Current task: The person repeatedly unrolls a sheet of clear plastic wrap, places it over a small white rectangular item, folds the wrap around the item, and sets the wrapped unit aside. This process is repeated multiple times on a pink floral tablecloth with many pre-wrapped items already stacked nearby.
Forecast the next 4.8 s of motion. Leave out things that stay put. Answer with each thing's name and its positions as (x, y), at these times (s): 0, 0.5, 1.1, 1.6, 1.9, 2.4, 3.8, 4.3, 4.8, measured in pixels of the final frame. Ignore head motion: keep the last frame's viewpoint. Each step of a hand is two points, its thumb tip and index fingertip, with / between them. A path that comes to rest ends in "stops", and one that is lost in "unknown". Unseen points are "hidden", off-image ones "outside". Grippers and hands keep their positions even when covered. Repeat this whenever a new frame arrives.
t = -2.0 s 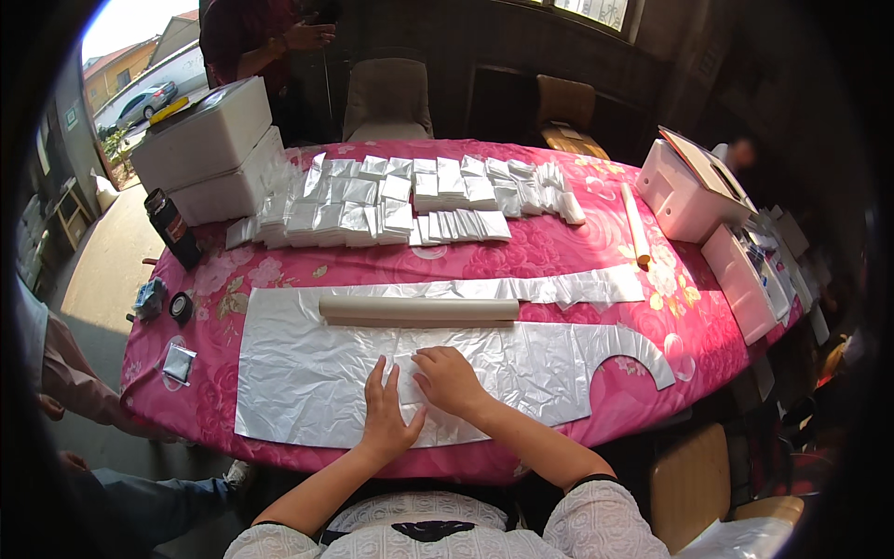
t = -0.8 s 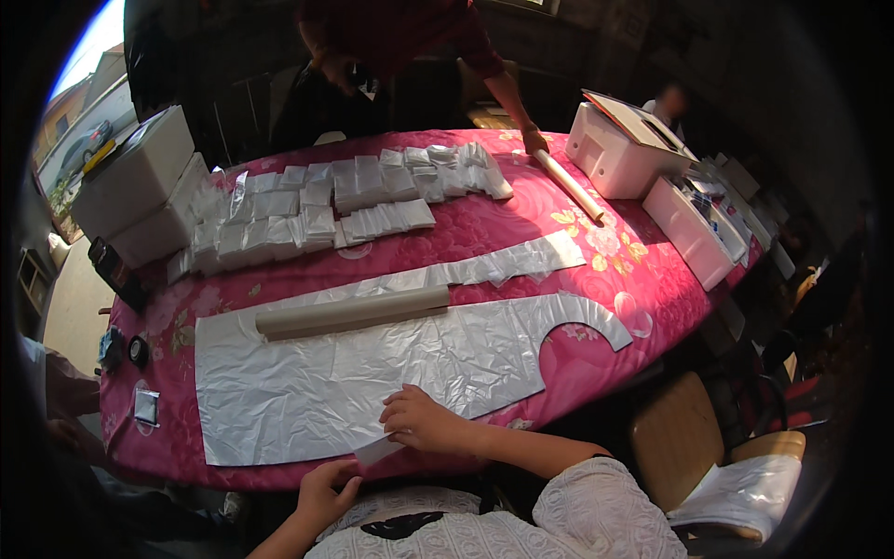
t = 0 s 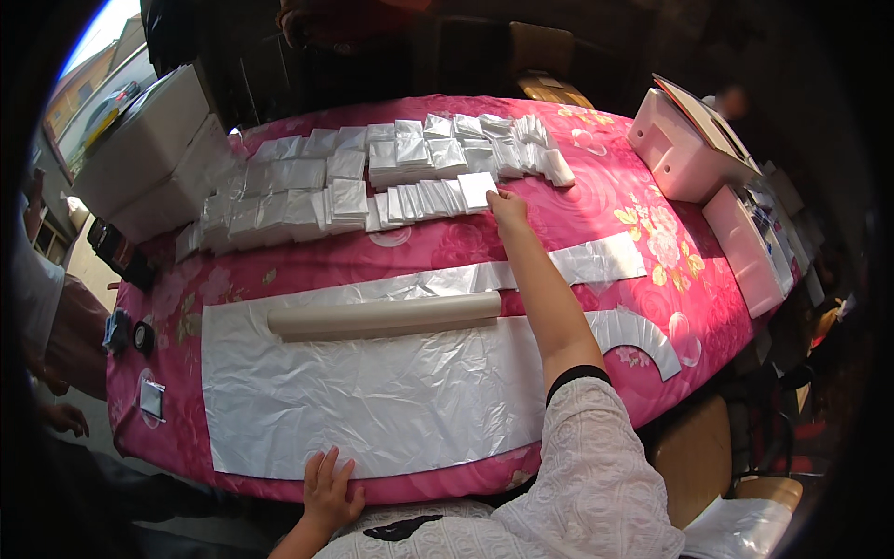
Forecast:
white plastic rolling tube: (386, 314) (362, 320) (452, 395) (469, 399) (474, 402) (471, 407) (465, 401) stops
thin white plastic apron sheet: (384, 387) (384, 387) (384, 387) (410, 373) (421, 389) (387, 381) (400, 380) (397, 372) (378, 392)
left hand: (359, 490)/(349, 466) (361, 492)/(353, 468) (465, 453)/(450, 394) (482, 451)/(477, 393) (489, 446)/(479, 393) (300, 409)/(305, 409) (447, 411)/(441, 367) (446, 411)/(439, 367) (439, 403)/(426, 361)
right hand: (482, 192)/(487, 192) (443, 304)/(437, 275) (488, 419)/(488, 382) (639, 337)/(641, 327) (577, 365)/(582, 360) (467, 490)/(485, 466) (452, 330)/(470, 360) (576, 233)/(563, 228) (534, 235)/(533, 193)

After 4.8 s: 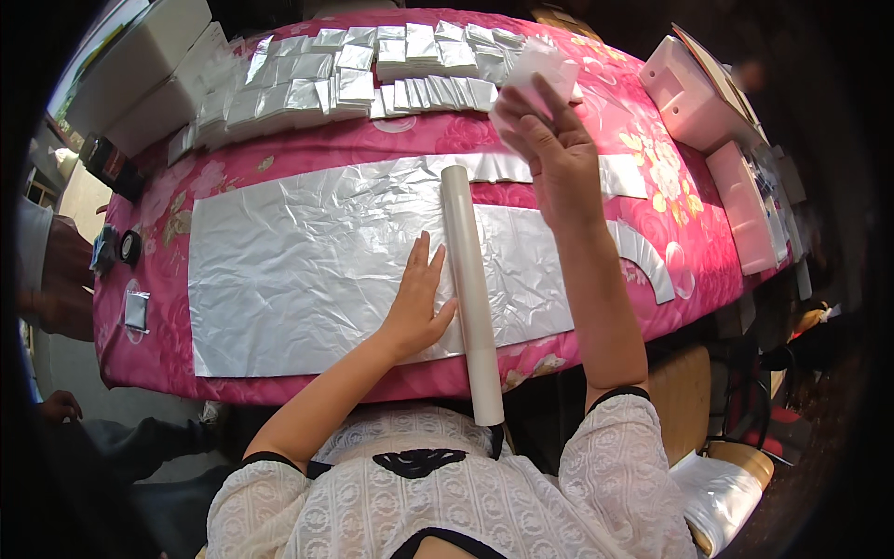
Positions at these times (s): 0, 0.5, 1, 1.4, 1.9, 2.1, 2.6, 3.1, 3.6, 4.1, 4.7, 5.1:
white plastic rolling tube: (471, 291) (477, 296) (443, 294) (296, 307) (225, 310) (228, 308) (324, 278) (353, 314) (353, 354) (349, 366) (363, 331) (389, 284)
thin white plastic apron sheet: (384, 259) (343, 267) (325, 275) (270, 281) (230, 284) (222, 275) (313, 233) (363, 281) (370, 310) (410, 263) (405, 261) (405, 252)
left hand: (442, 292)/(431, 248) (278, 276)/(274, 259) (204, 293)/(196, 271) (228, 348)/(214, 321) (256, 399)/(212, 375) (255, 409)/(245, 376) (310, 404)/(346, 380) (335, 379)/(349, 375) (327, 423)/(350, 415) (296, 462)/(321, 452) (313, 352)/(317, 312) (402, 405)/(400, 338)
right hand: (560, 118)/(560, 83) (389, 304)/(371, 265) (423, 344)/(405, 295) (301, 325)/(281, 297) (199, 312)/(186, 277) (199, 283)/(216, 240) (289, 243)/(292, 220) (342, 264)/(351, 256) (400, 214)/(402, 221) (463, 175)/(465, 182) (439, 176)/(440, 182) (423, 178)/(429, 183)

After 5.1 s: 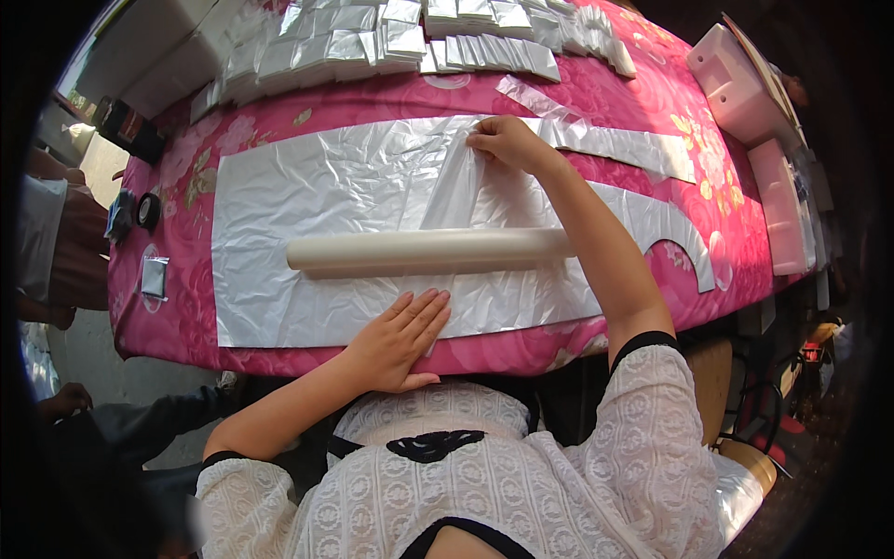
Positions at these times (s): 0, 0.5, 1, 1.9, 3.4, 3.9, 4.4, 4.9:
white plastic rolling tube: (433, 250) (466, 239) (470, 291) (436, 157) stops
thin white plastic apron sheet: (450, 217) (438, 244) (440, 252) (444, 290) (448, 237) (457, 293) (442, 249) (449, 253)
left hand: (442, 379)/(443, 308) (457, 389)/(450, 319) (442, 371)/(458, 332) (424, 371)/(444, 344) (437, 283)/(447, 243) (437, 329)/(455, 294) (435, 266)/(398, 224) (460, 278)/(436, 213)
right hand: (469, 139)/(474, 145) (492, 251)/(479, 219) (499, 296)/(478, 268) (471, 323)/(441, 301) (478, 254)/(456, 228) (485, 294)/(462, 287) (466, 252)/(474, 262) (468, 256)/(473, 264)

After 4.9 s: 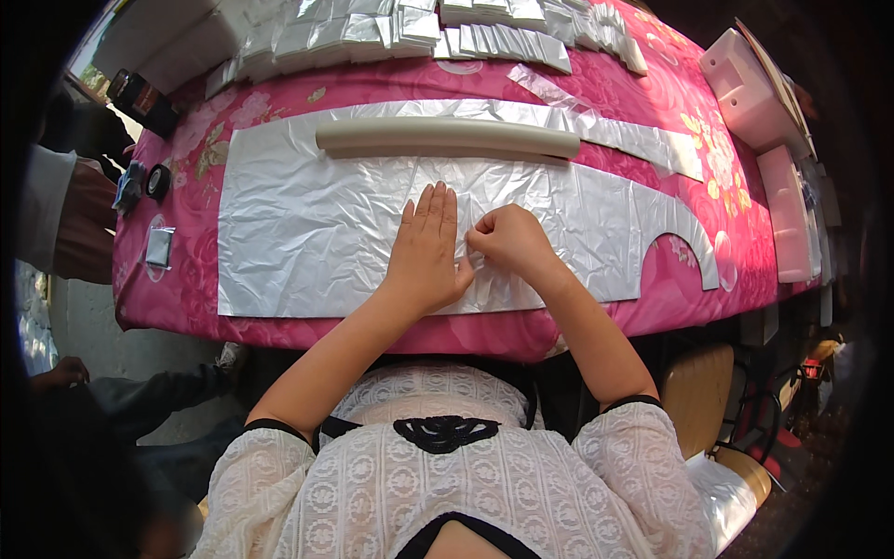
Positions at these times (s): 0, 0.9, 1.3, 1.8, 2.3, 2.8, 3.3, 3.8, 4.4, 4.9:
white plastic rolling tube: (448, 137) (448, 137) (448, 137) (448, 137) (447, 143) (449, 167) (449, 167) (449, 167) (488, 183) (670, 234)
thin white plastic apron sheet: (455, 231) (434, 350) (463, 207) (549, 57) (555, 52) stops
left hand: (465, 259)/(444, 191) (420, 359)/(434, 316) (403, 319)/(381, 258) (381, 322)/(365, 273) (386, 312)/(372, 265) (380, 314)/(368, 270) (381, 328)/(371, 294) (385, 330)/(368, 288) (380, 308)/(372, 266) (389, 306)/(386, 262)
right hand: (474, 237)/(479, 246) (464, 329)/(461, 291) (487, 216)/(492, 209) (560, 75)/(559, 67) (537, 181)/(532, 144) (571, 87)/(571, 76) (545, 29)/(548, 23) (540, 23)/(542, 16) (542, 272)/(546, 216) (649, 294)/(672, 263)

